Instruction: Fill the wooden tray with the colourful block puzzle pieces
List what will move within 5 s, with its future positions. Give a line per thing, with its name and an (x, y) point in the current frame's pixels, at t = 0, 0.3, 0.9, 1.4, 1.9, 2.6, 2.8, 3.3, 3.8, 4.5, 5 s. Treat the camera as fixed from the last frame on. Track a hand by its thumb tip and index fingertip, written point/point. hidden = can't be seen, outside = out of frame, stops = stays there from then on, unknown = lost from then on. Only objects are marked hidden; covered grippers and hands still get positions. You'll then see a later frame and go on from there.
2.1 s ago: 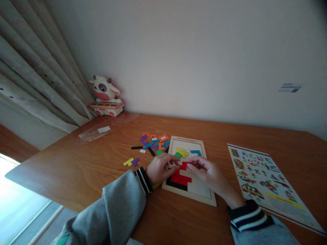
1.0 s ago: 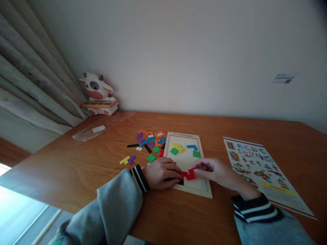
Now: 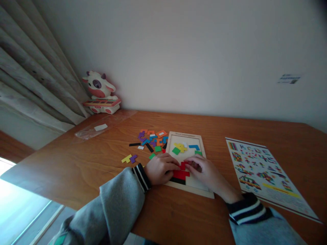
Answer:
red puzzle piece: (164, 151) (164, 151) (164, 151) (164, 151) (164, 151) (162, 152) (170, 152) (182, 158) (175, 158) (173, 159) (173, 162)
left hand: (172, 170)/(181, 171) (172, 169)/(180, 173) (173, 171)/(182, 173) (169, 163)/(176, 163) (163, 158)/(167, 153) (160, 152)/(166, 149) (166, 155)/(171, 154) (178, 165)/(181, 161) (173, 157)/(175, 153) (173, 158)/(174, 157) (173, 161)/(174, 160)
right hand: (186, 165)/(183, 163) (185, 166)/(184, 166) (183, 171)/(183, 164) (184, 167)/(183, 162) (186, 165)/(184, 163) (187, 165)/(184, 162) (187, 162)/(185, 159) (188, 156)/(187, 154) (180, 155)/(178, 152) (179, 155)/(174, 154) (179, 159)/(174, 157)

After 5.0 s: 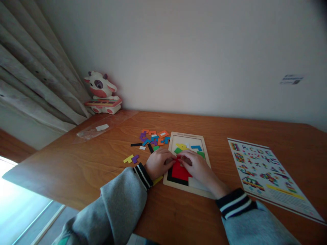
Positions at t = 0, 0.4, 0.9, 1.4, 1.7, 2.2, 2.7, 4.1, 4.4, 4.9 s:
black bar puzzle piece: (151, 148) (151, 148) (151, 148) (151, 148) (152, 148) (149, 149) (155, 152) (182, 161) stops
left hand: (175, 162)/(177, 160) (174, 161)/(176, 160) (163, 151)/(164, 147) (150, 169)/(152, 144) (152, 155)/(153, 143) (155, 152)/(156, 145) (156, 151)/(157, 150) (180, 164)/(181, 157) (178, 164)/(182, 161) (177, 165)/(180, 163)
right hand: (181, 160)/(176, 157) (190, 154)/(184, 153) (193, 154)/(194, 145) (201, 153)/(197, 148) (202, 153)/(198, 148) (201, 154)/(196, 148) (200, 153)/(195, 148) (199, 153)/(195, 149) (197, 155)/(191, 151) (189, 160)/(183, 150)

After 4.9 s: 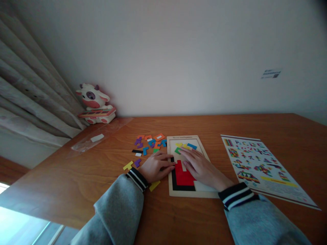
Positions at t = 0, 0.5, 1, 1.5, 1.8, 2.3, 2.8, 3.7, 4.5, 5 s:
left hand: (173, 168)/(177, 165) (172, 168)/(176, 165) (173, 170)/(176, 165) (175, 173)/(176, 164) (174, 173)/(177, 165) (175, 175)/(178, 173) (175, 175)/(178, 173) stops
right hand: (185, 161)/(178, 152) (181, 166)/(176, 161) (181, 168)/(176, 165) (183, 177)/(180, 157) (186, 179)/(184, 159) (183, 180)/(183, 168) (183, 180)/(182, 171) (188, 178)/(186, 165) (186, 172)/(183, 168) (183, 171)/(182, 166)

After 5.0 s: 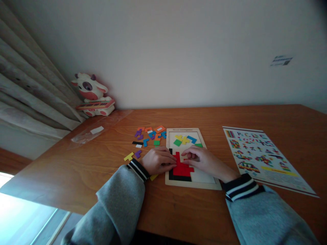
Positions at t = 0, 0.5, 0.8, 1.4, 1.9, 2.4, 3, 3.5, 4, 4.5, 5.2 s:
orange U-shaped puzzle piece: (157, 137) (157, 137) (157, 137) (157, 137) (157, 137) (157, 138) (156, 140) (172, 145) (179, 150) (193, 143) (196, 169)
left hand: (177, 166)/(178, 166) (173, 157)/(176, 156) (169, 150)/(171, 146) (135, 145)/(141, 138) (139, 144)/(144, 142) (161, 149)/(162, 140) (159, 141)/(159, 138) (169, 151)/(170, 147) (176, 158)/(180, 153) (179, 168)/(186, 162) (180, 174)/(184, 171)
right hand: (184, 161)/(182, 157) (186, 156)/(178, 153) (189, 150)/(181, 147) (192, 148)/(185, 146) (191, 149)/(185, 146) (190, 149)/(184, 147) (190, 149)/(185, 147) (186, 150)/(183, 147) (184, 150)/(182, 148) (193, 144)/(192, 136) (195, 168)/(194, 165)

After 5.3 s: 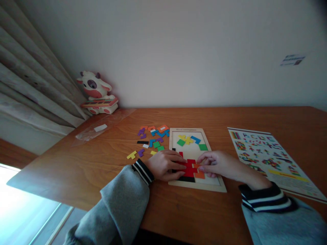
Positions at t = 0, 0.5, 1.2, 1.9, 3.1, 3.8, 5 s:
orange U-shaped puzzle piece: (199, 171) (203, 183) stops
wooden puzzle tray: (192, 157) (192, 157) (192, 157) (191, 157) (193, 162) (194, 167) (195, 166)
left hand: (184, 174)/(187, 171) (183, 172)/(187, 170) (182, 169)/(188, 166) (179, 160)/(184, 156) (175, 153)/(175, 148) (178, 155)/(179, 153) (164, 145)/(165, 139)
right hand: (198, 168)/(197, 165) (195, 159)/(196, 163) (191, 160)/(190, 162) (193, 154)/(191, 155) (198, 154)/(199, 148) (193, 159)/(194, 154) (196, 151)/(190, 147)

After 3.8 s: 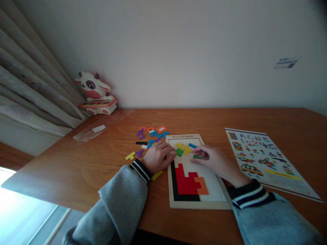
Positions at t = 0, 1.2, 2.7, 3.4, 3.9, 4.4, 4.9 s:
wooden puzzle tray: (193, 167) (193, 166) (198, 163) (197, 163) (196, 163) stops
left hand: (176, 156)/(177, 153) (163, 146)/(163, 140) (166, 153)/(167, 145) (170, 160)/(172, 151) (166, 151)/(166, 144) (166, 151)/(167, 144) (169, 153)/(167, 143)
right hand: (191, 159)/(192, 154) (194, 151)/(189, 148) (215, 153)/(200, 145) (214, 153)/(199, 144) (213, 154)/(198, 145) (211, 154)/(196, 146) (210, 154)/(196, 146)

